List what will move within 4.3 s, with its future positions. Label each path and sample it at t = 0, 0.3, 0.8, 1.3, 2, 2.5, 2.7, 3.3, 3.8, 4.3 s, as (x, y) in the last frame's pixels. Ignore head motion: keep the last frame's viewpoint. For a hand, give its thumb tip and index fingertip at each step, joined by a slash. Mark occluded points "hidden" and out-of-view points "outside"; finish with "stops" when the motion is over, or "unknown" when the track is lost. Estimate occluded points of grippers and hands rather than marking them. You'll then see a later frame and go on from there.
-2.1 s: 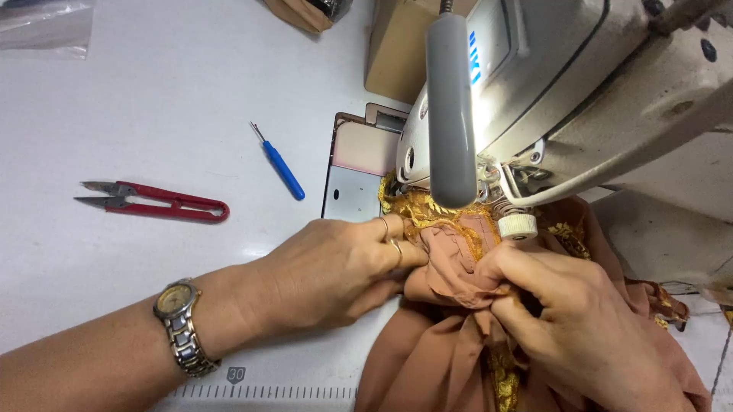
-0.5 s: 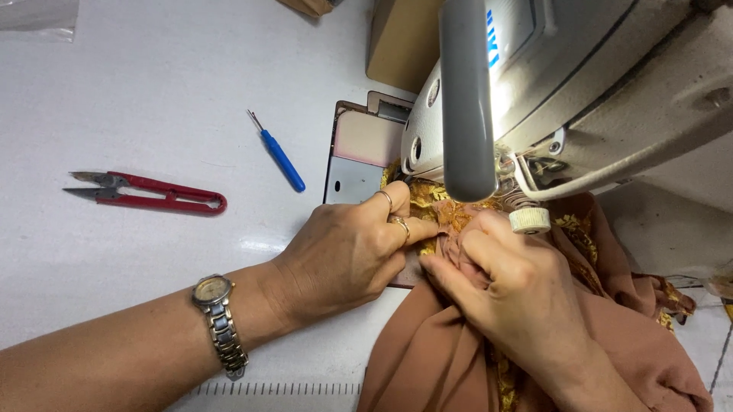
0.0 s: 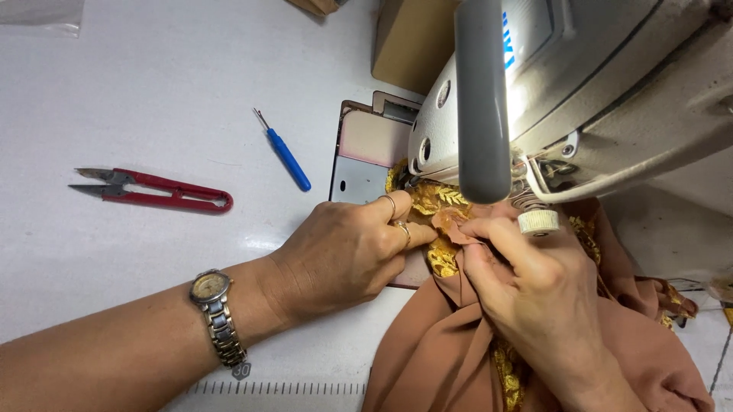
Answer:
left hand: (400, 248)/(436, 232) (386, 221)/(386, 227) (387, 220)/(391, 208) (417, 221)/(394, 224) (379, 221)/(366, 244) (361, 246)/(354, 267) (349, 232)/(345, 255) (356, 244)/(345, 263) (355, 247)/(343, 259) (352, 240)/(337, 251)
right hand: (480, 240)/(470, 236) (472, 247)/(467, 242) (460, 247)/(452, 253) (449, 258)/(445, 252) (454, 244)/(446, 249) (445, 243)/(425, 239) (447, 247)/(423, 244) (433, 262)/(423, 240) (446, 258)/(417, 230) (448, 256)/(411, 232)

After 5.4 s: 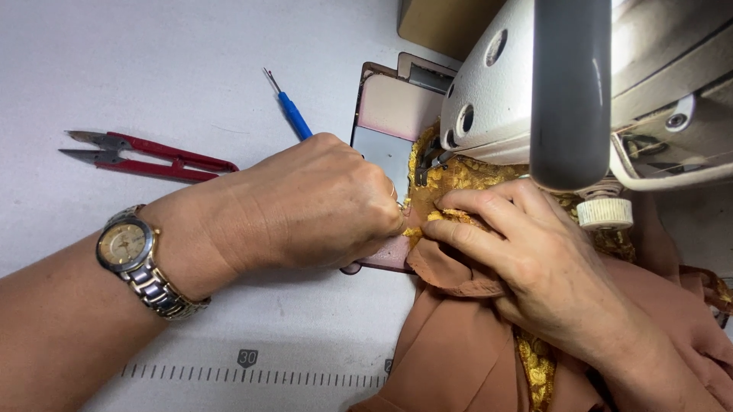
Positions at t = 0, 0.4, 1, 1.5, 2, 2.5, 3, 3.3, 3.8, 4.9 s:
left hand: (370, 217)/(339, 226) (377, 224)/(347, 231) (367, 216)/(346, 233) (406, 253)/(351, 244) (406, 258)/(351, 242) (390, 248)/(357, 249) (389, 238)/(341, 238) (387, 234)/(349, 236) (387, 242)/(345, 241) (364, 222)/(330, 225)
right hand: (488, 244)/(432, 221) (468, 246)/(426, 219) (469, 251)/(446, 209) (497, 258)/(441, 220) (475, 251)/(442, 218) (486, 250)/(429, 224) (477, 251)/(423, 225) (471, 248)/(423, 222) (459, 250)/(429, 222) (462, 253)/(424, 233)

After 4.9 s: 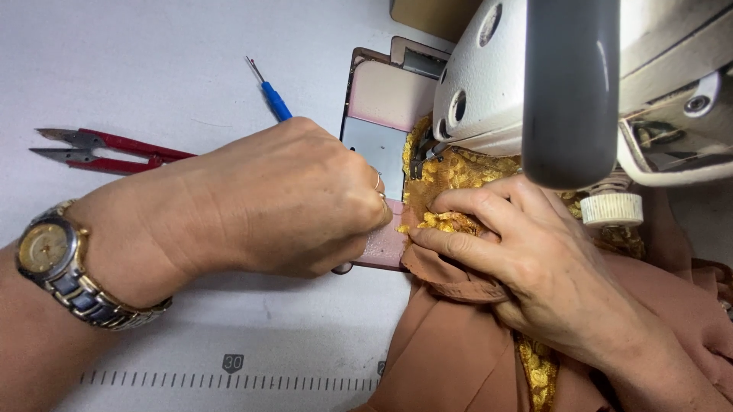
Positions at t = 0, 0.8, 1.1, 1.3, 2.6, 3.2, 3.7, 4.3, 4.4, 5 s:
left hand: (354, 220)/(319, 223) (361, 232)/(330, 236) (371, 234)/(372, 222) (369, 236)/(363, 234) (366, 237)/(384, 220) (371, 231)/(390, 222) (382, 224)/(363, 230) (369, 227)/(381, 220) (362, 221)/(381, 222) (390, 215)/(363, 226)
right hand: (458, 252)/(418, 230) (476, 259)/(418, 232) (469, 253)/(428, 210) (481, 248)/(423, 207) (462, 247)/(427, 209) (467, 297)/(423, 235) (427, 253)/(456, 233) (466, 225)/(446, 186) (451, 220)/(428, 191) (417, 238)/(426, 222)

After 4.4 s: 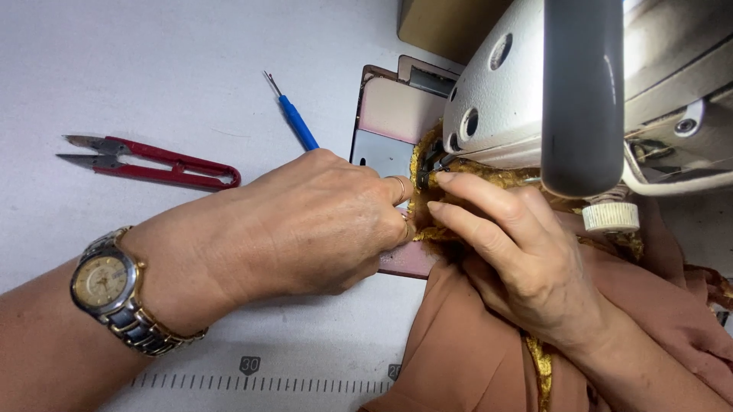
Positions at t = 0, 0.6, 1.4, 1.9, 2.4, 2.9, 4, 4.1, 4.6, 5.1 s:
left hand: (373, 230)/(390, 231) (398, 225)/(372, 235) (413, 208)/(398, 216) (418, 195)/(383, 213) (420, 215)/(402, 219) (413, 208)/(402, 217) (392, 200)/(346, 209) (388, 200)/(350, 212) (389, 201)/(374, 209) (382, 200)/(352, 213)
right hand: (459, 231)/(437, 203) (427, 247)/(435, 232) (434, 221)/(438, 215) (466, 203)/(472, 199) (467, 201)/(473, 197) (472, 199)/(477, 198) (431, 231)/(437, 229) (433, 228)/(442, 228) (440, 226)/(444, 229) (434, 228)/(440, 230)

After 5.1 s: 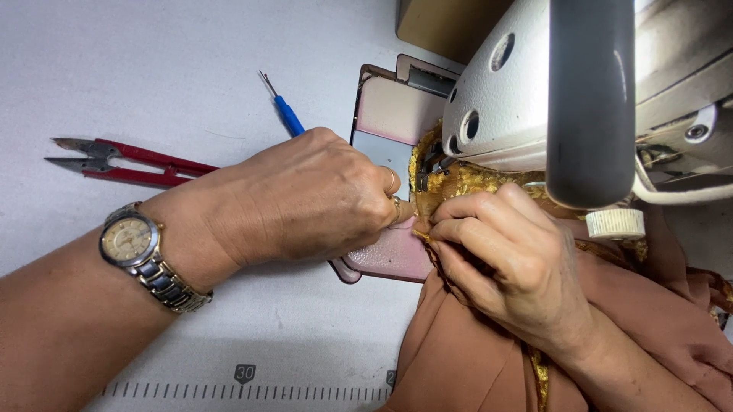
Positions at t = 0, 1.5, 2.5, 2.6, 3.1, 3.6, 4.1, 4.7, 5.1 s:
left hand: (379, 205)/(349, 218) (391, 217)/(361, 220) (386, 211)/(374, 209) (379, 207)/(440, 193) (409, 210)/(367, 212) (390, 207)/(372, 236) (366, 229)/(346, 259) (369, 240)/(349, 268) (346, 265)/(341, 299)
right hand: (432, 235)/(438, 237) (425, 245)/(428, 238) (430, 231)/(434, 232) (435, 229)/(436, 232) (435, 235)/(437, 237) (436, 232)/(434, 230) (433, 235)/(435, 233) (444, 232)/(452, 232) (455, 226)/(456, 198)

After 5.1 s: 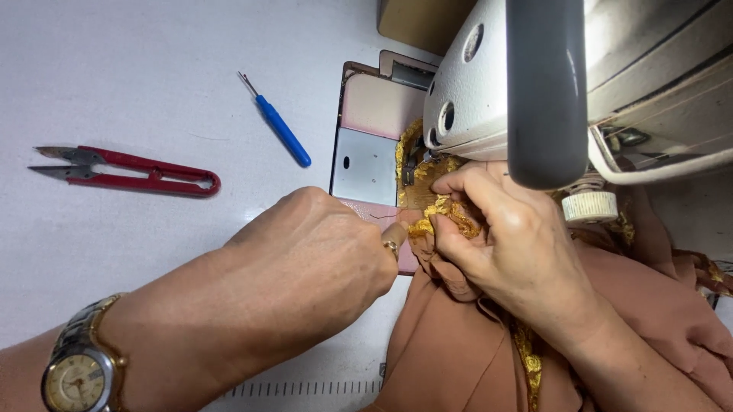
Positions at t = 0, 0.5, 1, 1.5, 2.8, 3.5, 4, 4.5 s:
left hand: (336, 260)/(332, 294) (341, 258)/(338, 293) (345, 257)/(338, 293) (341, 265)/(334, 302) (366, 255)/(353, 287) (353, 243)/(342, 272) (362, 246)/(345, 268) (358, 250)/(342, 271)
right hand: (441, 217)/(441, 189) (451, 209)/(450, 205) (432, 214)/(442, 194) (441, 211)/(451, 195) (444, 207)/(457, 207) (439, 206)/(450, 207) (439, 201)/(449, 204) (422, 242)/(435, 191)

